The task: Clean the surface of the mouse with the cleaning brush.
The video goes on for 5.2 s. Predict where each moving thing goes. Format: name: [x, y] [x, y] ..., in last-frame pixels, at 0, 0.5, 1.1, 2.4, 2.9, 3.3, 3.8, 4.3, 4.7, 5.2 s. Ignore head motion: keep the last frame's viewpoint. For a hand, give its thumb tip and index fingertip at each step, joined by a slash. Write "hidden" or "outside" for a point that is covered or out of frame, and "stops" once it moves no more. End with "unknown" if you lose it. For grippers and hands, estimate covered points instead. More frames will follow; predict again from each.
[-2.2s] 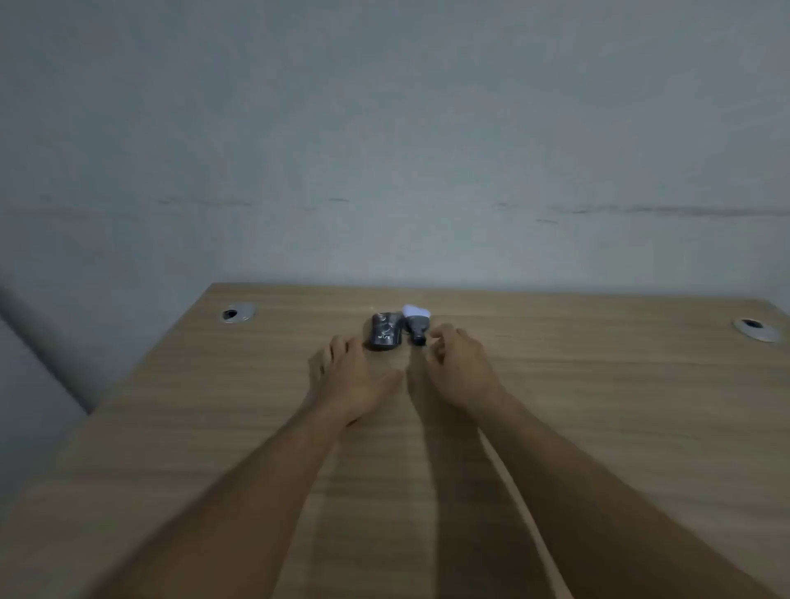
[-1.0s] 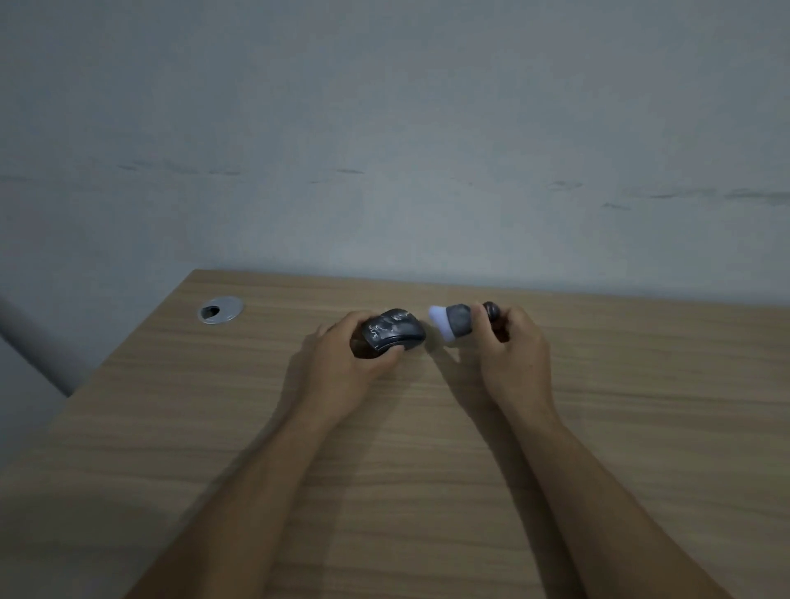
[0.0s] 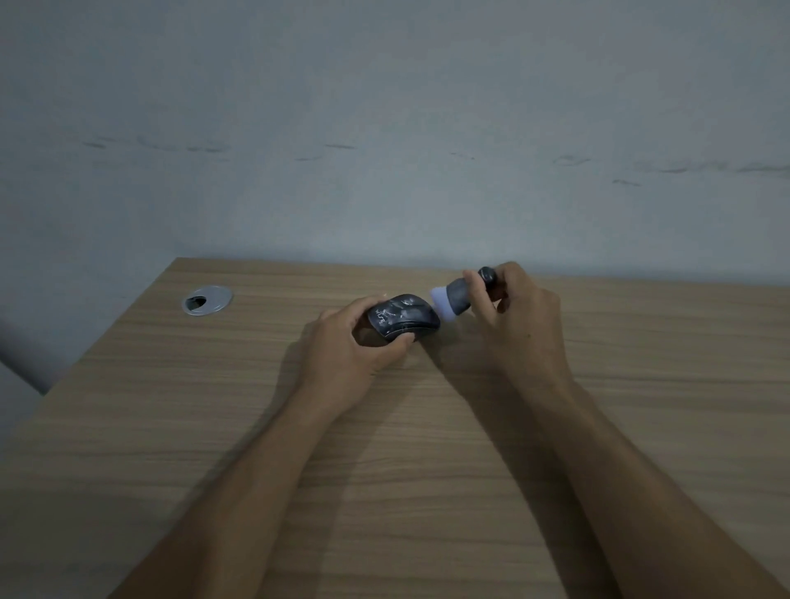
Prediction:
black computer mouse: [402, 317] [405, 319] [403, 327] [398, 313] [403, 311] [410, 322] [424, 319] [431, 319] [425, 312] [410, 300]
cleaning brush with lavender bristles: [460, 295] [439, 285] [408, 296] [425, 299] [445, 301] [424, 297] [442, 289] [470, 285] [456, 287] [453, 302]
left hand: [412, 335]/[394, 302] [414, 335]/[392, 297] [422, 338]/[398, 302] [409, 329]/[399, 309] [410, 328]/[402, 306] [393, 348]/[401, 293] [408, 341]/[416, 295] [422, 345]/[421, 288] [427, 334]/[414, 276] [418, 324]/[414, 289]
right hand: [473, 273]/[488, 289] [454, 264]/[470, 280] [424, 273]/[445, 288] [442, 285]/[458, 297] [459, 289]/[474, 302] [443, 274]/[460, 289] [462, 262]/[480, 286] [485, 257]/[501, 282] [480, 261]/[495, 291] [476, 279]/[491, 305]

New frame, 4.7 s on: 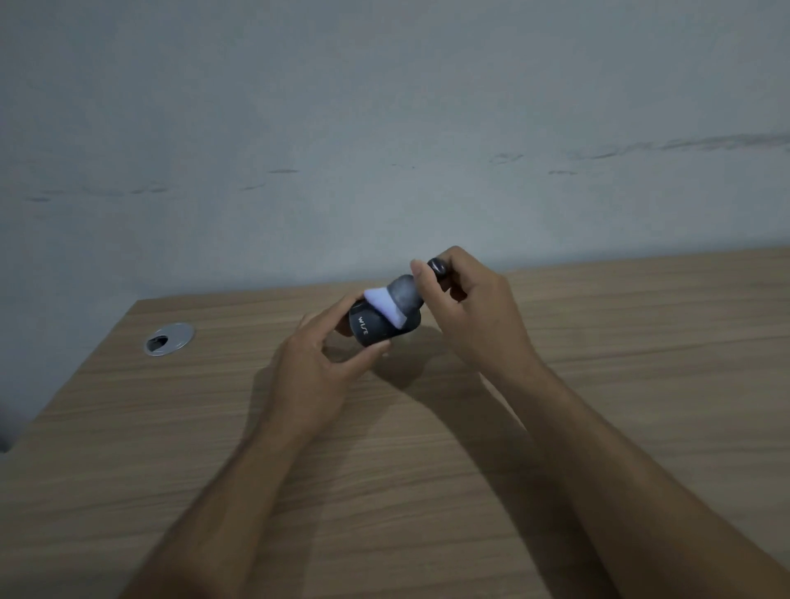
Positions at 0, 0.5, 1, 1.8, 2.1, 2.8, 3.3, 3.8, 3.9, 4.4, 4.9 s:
black computer mouse: [379, 321] [362, 311] [362, 322] [367, 308] [379, 323] [395, 326] [394, 322] [385, 314] [382, 314] [365, 303] [361, 308]
cleaning brush with lavender bristles: [405, 293] [404, 307] [379, 302] [423, 296] [398, 296] [430, 277] [416, 277] [419, 280] [407, 290] [400, 295] [395, 297]
left hand: [385, 342]/[365, 288] [375, 333]/[367, 300] [371, 337]/[360, 313] [377, 333]/[359, 291] [372, 350]/[360, 293] [364, 343]/[382, 300] [377, 350]/[373, 294] [397, 340]/[374, 286] [396, 339]/[375, 287] [379, 330]/[359, 290] [376, 333]/[358, 290]
right hand: [424, 265]/[444, 292] [424, 282]/[443, 306] [400, 281]/[417, 298] [436, 276]/[455, 292] [413, 273]/[433, 293] [444, 249]/[465, 272] [433, 248]/[457, 274] [438, 255]/[460, 286] [423, 265]/[444, 291] [420, 267]/[443, 290] [414, 273]/[434, 296]

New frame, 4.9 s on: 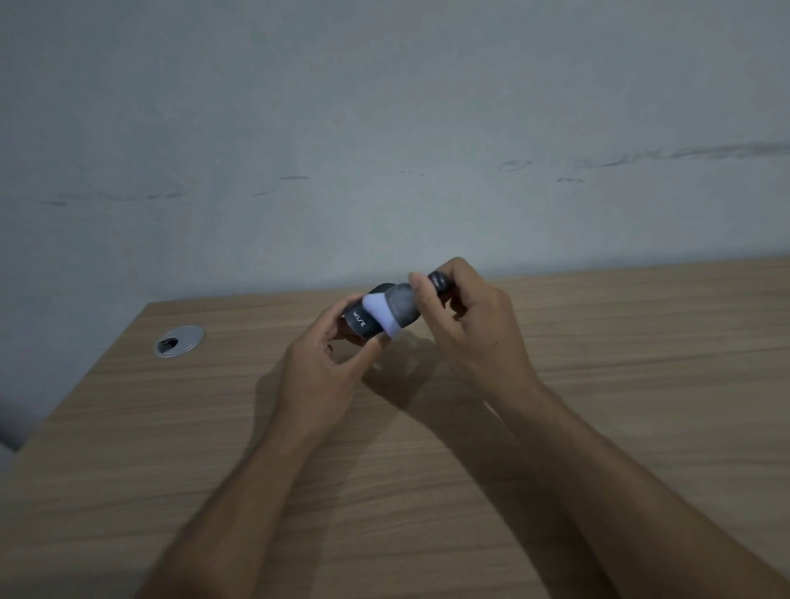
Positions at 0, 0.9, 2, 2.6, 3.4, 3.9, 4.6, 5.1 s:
black computer mouse: [369, 314] [375, 325] [391, 326] [398, 322] [367, 313] [359, 314] [367, 319] [368, 321]
cleaning brush with lavender bristles: [402, 303] [401, 292] [433, 297] [456, 286] [408, 311] [406, 309] [429, 306] [425, 310]
left hand: [383, 339]/[366, 296] [384, 351]/[372, 304] [386, 355]/[376, 298] [385, 350]/[382, 297] [368, 332]/[360, 313] [353, 326]/[350, 318] [348, 329]/[358, 318] [354, 334]/[359, 318]
right hand: [422, 280]/[441, 302] [417, 277]/[433, 288] [448, 279]/[468, 305] [476, 262]/[490, 297] [426, 295]/[444, 320] [422, 296]/[441, 318] [445, 287]/[460, 317] [439, 290]/[459, 317]

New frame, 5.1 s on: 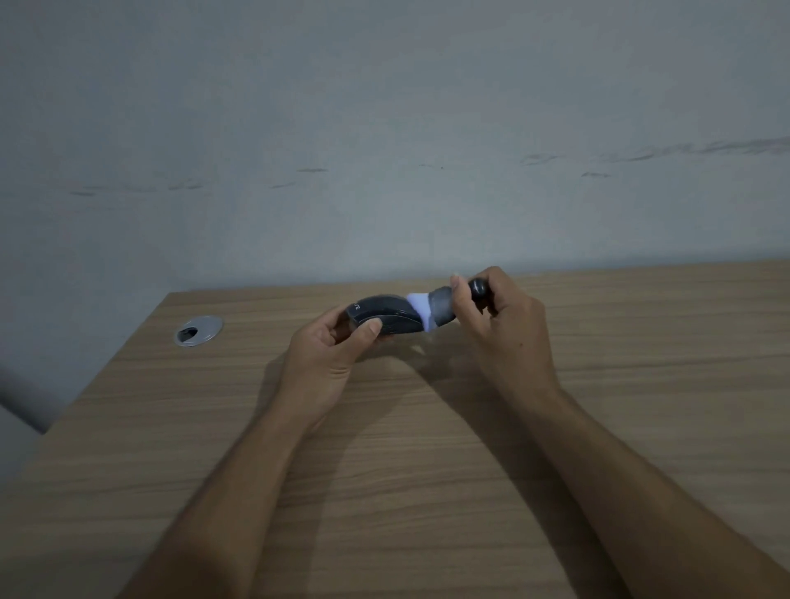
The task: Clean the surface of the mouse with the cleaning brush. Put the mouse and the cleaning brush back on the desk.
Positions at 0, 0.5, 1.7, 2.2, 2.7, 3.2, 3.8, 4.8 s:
black computer mouse: [385, 314] [384, 305] [387, 316] [424, 313] [413, 292] [397, 273] [379, 278] [372, 292]
cleaning brush with lavender bristles: [443, 304] [427, 299] [415, 299] [465, 265] [470, 260] [457, 251] [438, 257] [443, 283]
left hand: [371, 326]/[376, 310] [390, 327]/[373, 293] [396, 343]/[393, 295] [406, 338]/[412, 281] [407, 324]/[394, 268] [385, 273]/[392, 282] [366, 273]/[375, 288] [385, 321]/[350, 299]
right hand: [458, 284]/[478, 312] [443, 281]/[463, 305] [433, 278]/[456, 290] [480, 235]/[504, 265] [488, 230]/[516, 267] [481, 221]/[505, 261] [460, 237]/[480, 269] [451, 264]/[474, 285]

